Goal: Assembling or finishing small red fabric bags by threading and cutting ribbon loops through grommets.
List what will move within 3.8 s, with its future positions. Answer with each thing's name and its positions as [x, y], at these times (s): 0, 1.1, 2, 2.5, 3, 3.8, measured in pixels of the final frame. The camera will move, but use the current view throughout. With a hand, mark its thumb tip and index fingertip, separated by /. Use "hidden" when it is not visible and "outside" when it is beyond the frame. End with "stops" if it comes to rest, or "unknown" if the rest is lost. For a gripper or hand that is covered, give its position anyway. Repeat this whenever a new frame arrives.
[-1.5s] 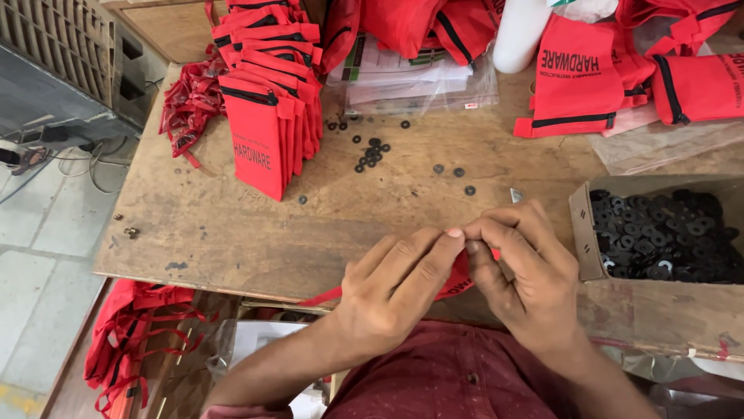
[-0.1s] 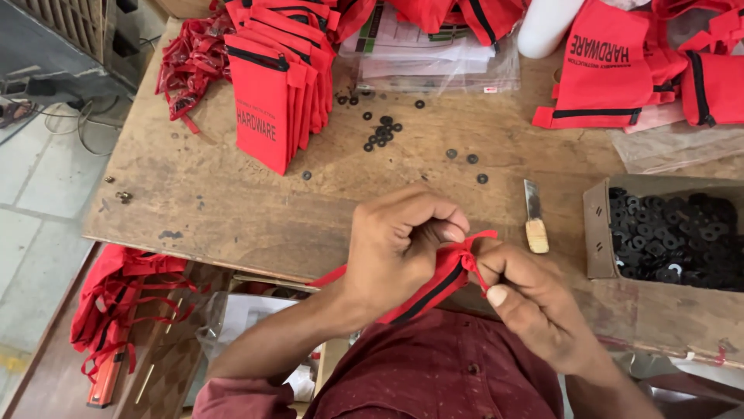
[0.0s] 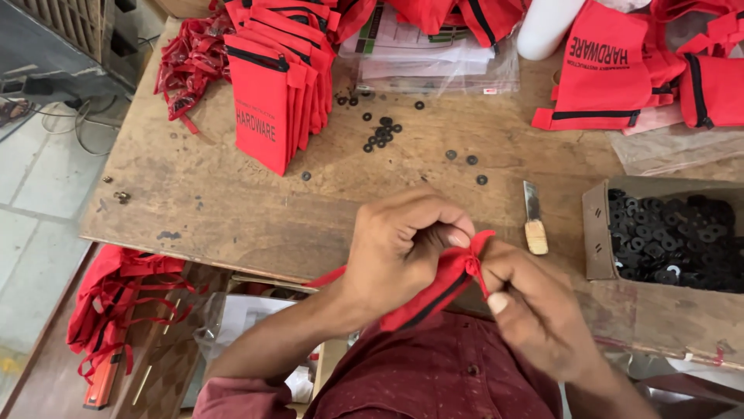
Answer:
red zippered HARDWARE pouch: [435, 287] [468, 98] stops
knife with pale wooden handle: [534, 218] [534, 194] [529, 261] [516, 284] [524, 268] [550, 212]
long red ribbon: [327, 277] [453, 275] [501, 251] [507, 282] [502, 270] [452, 272]
left hand: [444, 229]/[458, 225] [438, 309]/[450, 290] [493, 288]/[522, 228] [475, 335]/[503, 245] [496, 281]/[477, 273] [444, 277]/[448, 250]
right hand: [491, 298]/[495, 296] [525, 230]/[543, 215] [536, 287]/[534, 266] [539, 299]/[526, 285] [539, 286]/[530, 267] [564, 246]/[561, 228]

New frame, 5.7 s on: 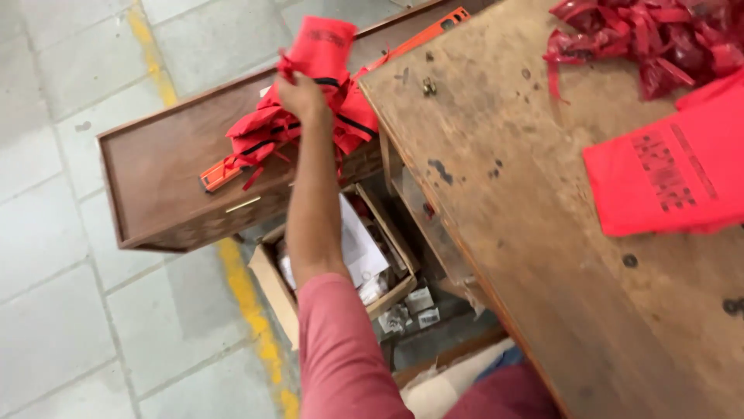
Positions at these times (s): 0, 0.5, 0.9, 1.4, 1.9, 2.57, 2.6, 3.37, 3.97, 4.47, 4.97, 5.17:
red zippered HARDWARE pouch: [319, 56] [346, 87] [403, 78] hidden hidden hidden hidden hidden hidden hidden hidden hidden
left hand: [294, 71]/[291, 70] [349, 101]/[334, 110] [454, 183]/[458, 173] outside outside outside outside outside outside outside outside outside

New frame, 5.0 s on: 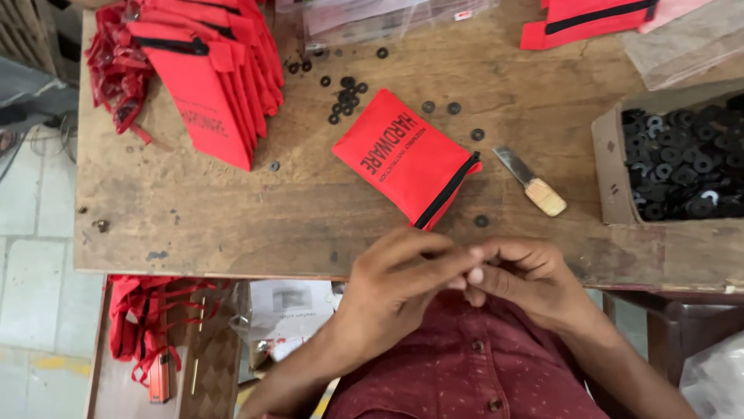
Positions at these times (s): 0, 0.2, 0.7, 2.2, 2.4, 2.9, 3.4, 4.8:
red zippered HARDWARE pouch: [406, 157] [406, 157] [406, 157] [406, 157] [423, 162] [448, 170] [444, 167] [436, 169]
long red ribbon: [474, 257] [472, 263] [470, 279] [459, 276] [458, 235] [493, 255] [483, 256] [476, 248]
left hand: [449, 270]/[459, 245] [457, 282]/[466, 267] [460, 280]/[453, 280] [423, 256]/[408, 266] [421, 232]/[418, 218] [465, 262]/[472, 235] [464, 247]/[469, 234] [444, 240]/[442, 233]
right hand: [482, 271]/[464, 266] [487, 277]/[472, 268] [481, 286]/[481, 261] [474, 285]/[474, 270] [477, 244]/[473, 233] [496, 213]/[485, 207] [501, 224]/[494, 213] [472, 259]/[476, 206]

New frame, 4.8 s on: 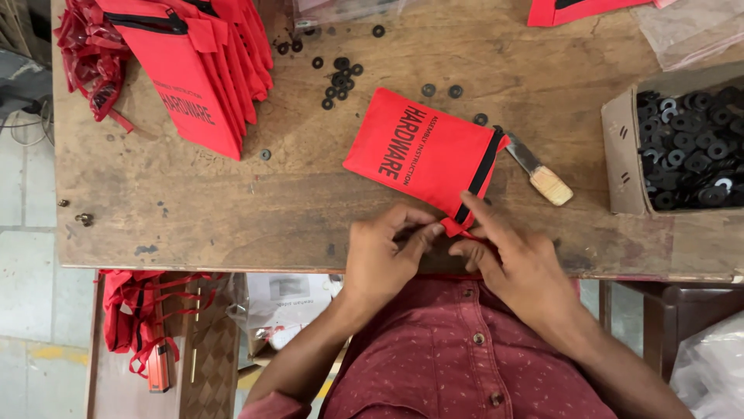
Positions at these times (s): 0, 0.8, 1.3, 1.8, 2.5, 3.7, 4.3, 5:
red zippered HARDWARE pouch: [424, 155] [409, 154] [409, 152] [409, 154] [393, 152] [448, 258] [420, 237] [429, 230]
long red ribbon: [467, 235] [443, 225] [425, 251] [444, 246] [420, 185] hidden hidden [463, 211]
left hand: [435, 228]/[433, 221] [455, 257]/[438, 233] [450, 244]/[455, 235] [434, 254]/[439, 263] [394, 222]/[412, 223] [384, 274]/[405, 223] [414, 241]/[406, 215] [418, 246]/[434, 233]
right hand: [464, 247]/[467, 192] [446, 225]/[444, 217] [453, 211]/[451, 203] [453, 207]/[437, 181] [450, 166]/[445, 167] [441, 189]/[428, 184] [425, 248]/[413, 204] [497, 206]/[511, 184]

